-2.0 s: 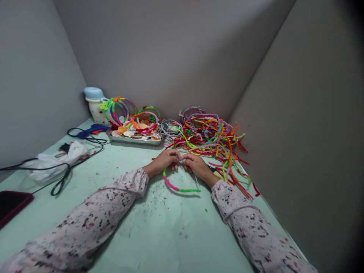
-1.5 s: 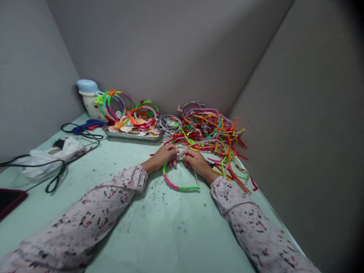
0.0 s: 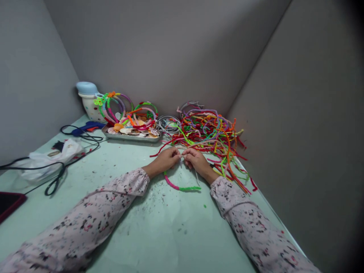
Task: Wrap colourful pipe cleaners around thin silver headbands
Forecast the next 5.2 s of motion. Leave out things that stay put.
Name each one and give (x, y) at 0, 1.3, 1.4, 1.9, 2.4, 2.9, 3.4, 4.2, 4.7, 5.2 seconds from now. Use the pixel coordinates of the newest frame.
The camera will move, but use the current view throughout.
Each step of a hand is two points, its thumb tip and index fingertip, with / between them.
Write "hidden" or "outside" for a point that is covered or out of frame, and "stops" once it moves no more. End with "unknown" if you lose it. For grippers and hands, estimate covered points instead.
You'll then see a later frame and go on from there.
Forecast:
silver headband wrapped in green, pink and lilac pipe cleaners: (171, 184) (172, 177) (172, 178) (171, 180) (169, 179) (166, 177) (162, 177) (168, 182) stops

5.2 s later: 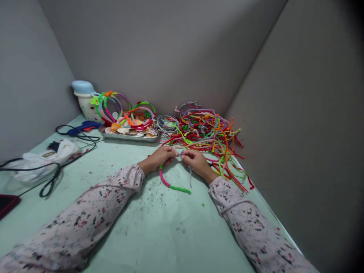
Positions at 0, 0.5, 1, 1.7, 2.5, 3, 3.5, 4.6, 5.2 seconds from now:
silver headband wrapped in green, pink and lilac pipe cleaners: (164, 182) (165, 182) (164, 181) (164, 181) (162, 182) (161, 182) (162, 182) (162, 182) (163, 175)

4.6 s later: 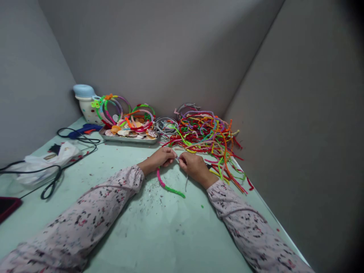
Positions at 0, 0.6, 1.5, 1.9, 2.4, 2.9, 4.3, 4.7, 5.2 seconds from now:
silver headband wrapped in green, pink and lilac pipe cleaners: (162, 184) (163, 176) (162, 176) (158, 176) (155, 175) (161, 179) stops
right hand: (182, 161)/(181, 161) (181, 157)/(179, 152) (182, 159)/(178, 157) (183, 160)/(178, 159) (183, 160)/(178, 158) (183, 154)/(181, 160) stops

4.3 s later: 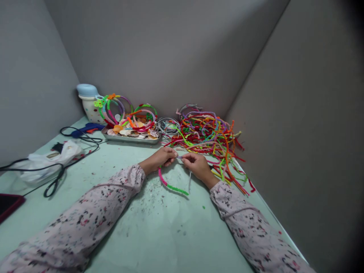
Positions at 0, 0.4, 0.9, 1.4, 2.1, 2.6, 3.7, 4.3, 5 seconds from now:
right hand: (183, 159)/(181, 159) (184, 160)/(181, 159) (184, 162)/(181, 161) (184, 157)/(184, 164) (183, 161)/(183, 166) (184, 163)/(183, 167) (184, 164)/(183, 165) stops

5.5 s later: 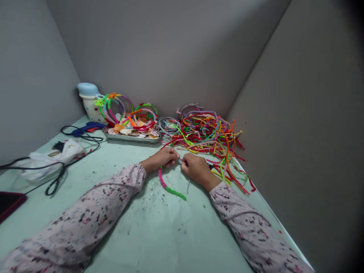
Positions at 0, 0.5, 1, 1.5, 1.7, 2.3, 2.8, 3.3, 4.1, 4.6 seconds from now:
silver headband wrapped in green, pink and lilac pipe cleaners: (163, 184) (163, 183) (162, 183) (171, 159) (171, 158) (176, 144) (176, 144) (175, 143) (177, 142) (179, 141)
left hand: (180, 158)/(178, 159) (179, 158)/(178, 159) (181, 157)/(178, 160) (175, 142)/(176, 149) (178, 147)/(175, 151) (174, 146)/(173, 147) (173, 146)/(172, 146) (168, 138)/(171, 146) (170, 144)/(171, 146) (171, 143)/(173, 145)
right hand: (185, 163)/(184, 163) (185, 163)/(184, 164) (185, 163)/(184, 165) (194, 155)/(194, 158) (194, 155)/(195, 157) (193, 152)/(192, 154) (190, 156)/(193, 158) (189, 154)/(192, 157) (193, 149)/(192, 156) (193, 148)/(193, 155)

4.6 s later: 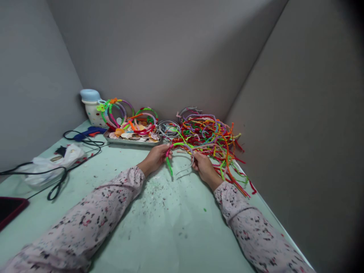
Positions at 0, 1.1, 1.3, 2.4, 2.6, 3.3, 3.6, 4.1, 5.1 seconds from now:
silver headband wrapped in green, pink and lilac pipe cleaners: (178, 144) (175, 137) (176, 138) (177, 139) (177, 140) (178, 142) (178, 141) (179, 142) (181, 145)
right hand: (193, 150)/(193, 157) (185, 163)/(190, 170) (193, 154)/(191, 156) (203, 151)/(201, 156) (207, 149)/(206, 153) (190, 157)/(192, 162) (188, 159)/(190, 164) (196, 151)/(194, 149) (196, 151)/(195, 149)

